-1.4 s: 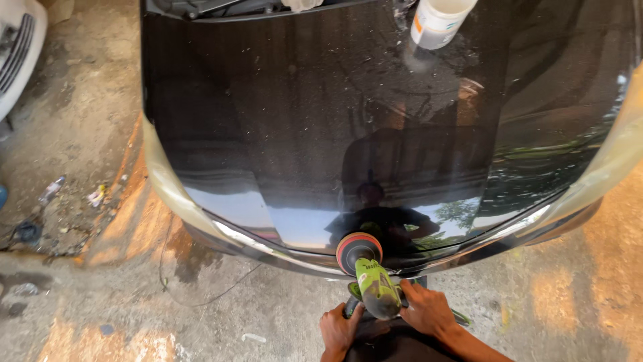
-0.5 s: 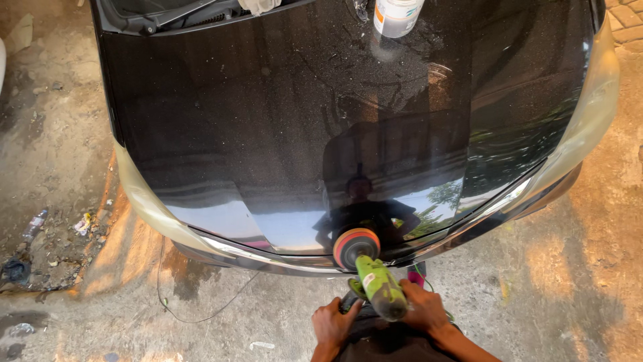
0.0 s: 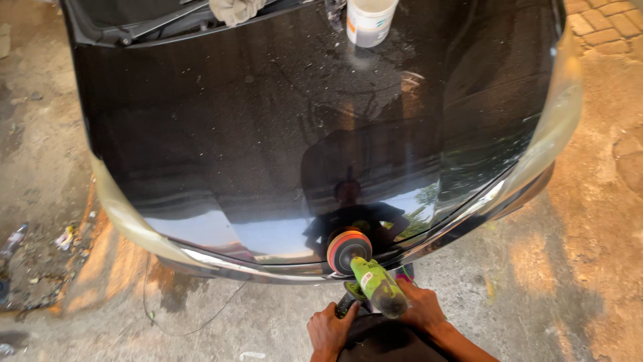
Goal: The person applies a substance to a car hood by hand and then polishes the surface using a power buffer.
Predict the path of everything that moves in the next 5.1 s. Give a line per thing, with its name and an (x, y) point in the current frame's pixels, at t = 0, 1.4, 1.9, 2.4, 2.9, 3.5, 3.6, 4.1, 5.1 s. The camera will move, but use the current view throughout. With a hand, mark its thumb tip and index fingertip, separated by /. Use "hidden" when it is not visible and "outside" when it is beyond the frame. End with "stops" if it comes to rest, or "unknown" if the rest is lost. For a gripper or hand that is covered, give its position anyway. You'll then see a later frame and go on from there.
green power buffer with orange pad: (369, 276) (463, 127) (447, 212) (418, 259) (364, 276) (354, 264) (369, 258) (431, 234) (368, 268)
left hand: (358, 304)/(336, 319) (458, 151)/(423, 174) (442, 238)/(413, 252) (405, 287)/(379, 298) (353, 304)/(334, 317) (344, 295)/(325, 311) (357, 289)/(335, 305) (413, 258)/(384, 262) (358, 300)/(336, 312)
right hand: (387, 304)/(394, 283) (477, 150)/(494, 154) (463, 240)/(468, 233) (436, 288)/(443, 278) (382, 301)/(392, 284) (379, 291)/(383, 276) (391, 284)/(394, 271) (439, 266)/(441, 261) (388, 301)/(393, 283)

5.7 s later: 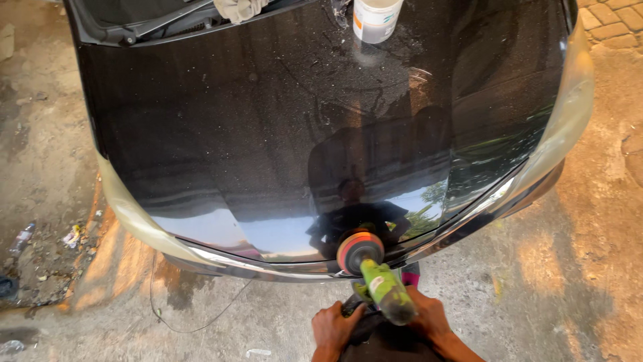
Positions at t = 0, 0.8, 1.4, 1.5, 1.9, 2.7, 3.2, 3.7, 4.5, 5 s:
green power buffer with orange pad: (379, 280) (422, 263) (341, 267) (336, 260) (386, 250) (429, 218) (339, 230) (393, 208) (432, 192) (333, 214)
left hand: (364, 306)/(342, 314) (402, 287)/(372, 293) (331, 297)/(313, 312) (327, 292)/(308, 308) (372, 277)/(347, 289) (411, 241)/(381, 253) (328, 260)/(309, 280) (381, 236)/(355, 255) (414, 216)/(380, 228) (322, 242)/(305, 264)
right hand: (393, 312)/(401, 294) (432, 295)/(435, 293) (366, 295)/(372, 274) (362, 291)/(368, 267) (405, 281)/(410, 261) (441, 250)/(445, 244) (362, 263)/(371, 243) (412, 235)/(421, 220) (444, 223)/(453, 217) (352, 237)/(366, 227)

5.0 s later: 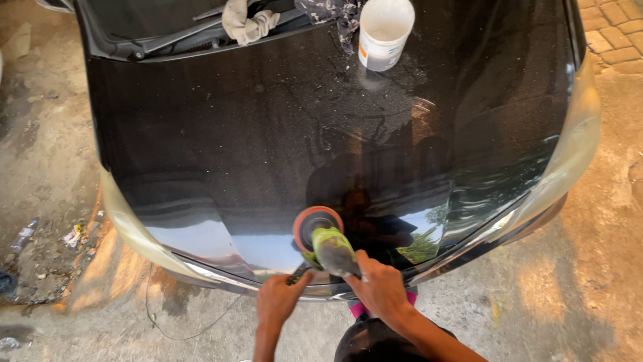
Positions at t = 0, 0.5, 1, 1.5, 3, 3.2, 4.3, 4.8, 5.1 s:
green power buffer with orange pad: (328, 244) (403, 217) (466, 204) (335, 237) (351, 203) (323, 205) (430, 164) (337, 210) (349, 259)
left hand: (315, 272)/(297, 293) (389, 243)/(360, 262) (445, 225)/(406, 231) (323, 267)/(304, 290) (341, 231)/(322, 256) (315, 234)/(296, 263) (414, 186)/(376, 199) (330, 241)/(317, 265) (346, 288)/(334, 304)
right hand: (344, 272)/(359, 261) (418, 246)/(431, 231) (474, 234)/(488, 245) (350, 264)/(366, 253) (366, 226)/(386, 219) (339, 226)/(358, 220) (441, 188)/(456, 186) (356, 234)/(375, 226) (376, 288)/(383, 263)

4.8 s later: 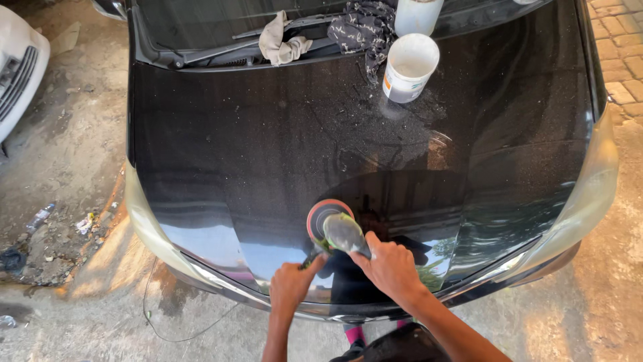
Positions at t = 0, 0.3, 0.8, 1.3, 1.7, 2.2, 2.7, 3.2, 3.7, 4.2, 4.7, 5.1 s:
green power buffer with orange pad: (337, 228) (343, 278) (339, 326) (391, 322) (412, 327) (338, 331) (410, 323) (459, 287) (510, 206) (487, 291) (484, 288) (419, 320)
left hand: (326, 258)/(311, 281) (337, 308)/(324, 322) (336, 354)/outside (374, 352)/(351, 352) (388, 353)/(358, 353) (325, 360)/outside (391, 351)/(364, 349) (445, 314)/(413, 319) (499, 234)/(454, 241) (474, 315)/(436, 316) (468, 314)/(431, 312) (400, 347)/(369, 345)
right hand: (353, 254)/(372, 249) (367, 311)/(377, 287) (366, 358)/(370, 328) (413, 361)/(421, 335) outside/(429, 355) outside/(366, 337) (427, 359)/(426, 346) (472, 321)/(477, 312) (518, 238)/(525, 245) (493, 323)/(493, 315) (489, 321)/(490, 314) (427, 360)/(435, 348)

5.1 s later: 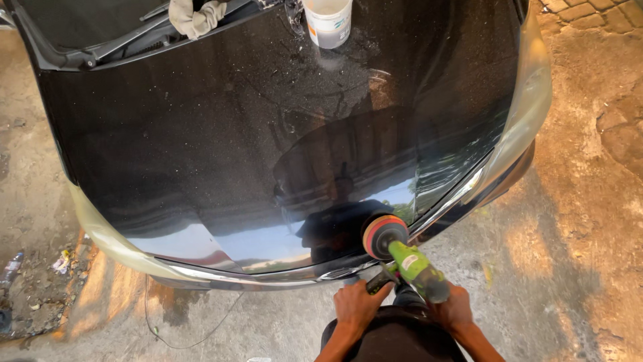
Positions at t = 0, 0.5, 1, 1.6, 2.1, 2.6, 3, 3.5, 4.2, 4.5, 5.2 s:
green power buffer with orange pad: (407, 259) (323, 288) (362, 274) (370, 281) (339, 297) (340, 296) (384, 277) (363, 275) (376, 251) (415, 191) (428, 157)
left hand: (392, 287)/(365, 294) (317, 318)/(303, 330) (351, 304)/(334, 312) (357, 310)/(336, 319) (332, 328)/(315, 341) (332, 325)/(313, 339) (366, 306)/(342, 314) (349, 305)/(328, 313) (366, 281)/(346, 296) (406, 219)/(382, 239) (420, 187)/(395, 212)
right hand: (423, 293)/(428, 281) (353, 313)/(352, 289) (385, 302)/(388, 279) (391, 311)/(393, 280) (352, 329)/(357, 297) (353, 329)/(359, 298) (402, 306)/(405, 293) (382, 306)/(384, 284) (400, 280)/(403, 255) (438, 219)/(445, 197) (453, 187)/(459, 171)

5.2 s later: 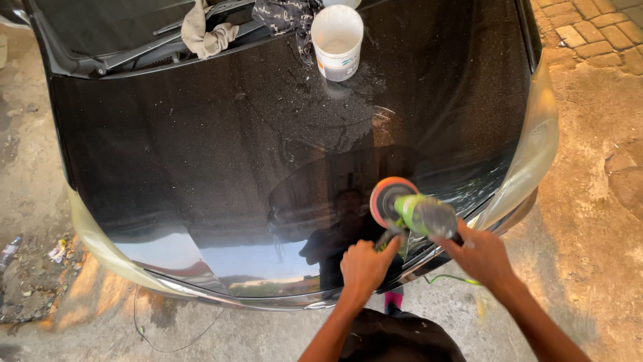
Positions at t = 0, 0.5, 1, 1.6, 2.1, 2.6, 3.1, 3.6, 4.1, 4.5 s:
green power buffer with orange pad: (413, 209) (399, 285) (391, 187) (390, 255) (378, 312) (371, 233) (364, 188) (363, 291) (346, 261) (323, 184)
left hand: (400, 242)/(376, 261) (385, 313)/(364, 325) (382, 216)/(357, 235) (379, 288)/(358, 303) (366, 339)/(347, 349) (359, 266)/(340, 284) (353, 219)/(333, 237) (349, 325)/(336, 333) (331, 296)/(315, 311) (311, 218)/(300, 242)
right hand: (436, 242)/(444, 224) (425, 318)/(425, 291) (412, 211)/(432, 204) (417, 288)/(419, 262) (407, 345)/(406, 320) (394, 263)/(408, 249) (383, 213)/(402, 201) (386, 323)/(389, 302) (365, 293)/(379, 280) (340, 207)/(366, 202)

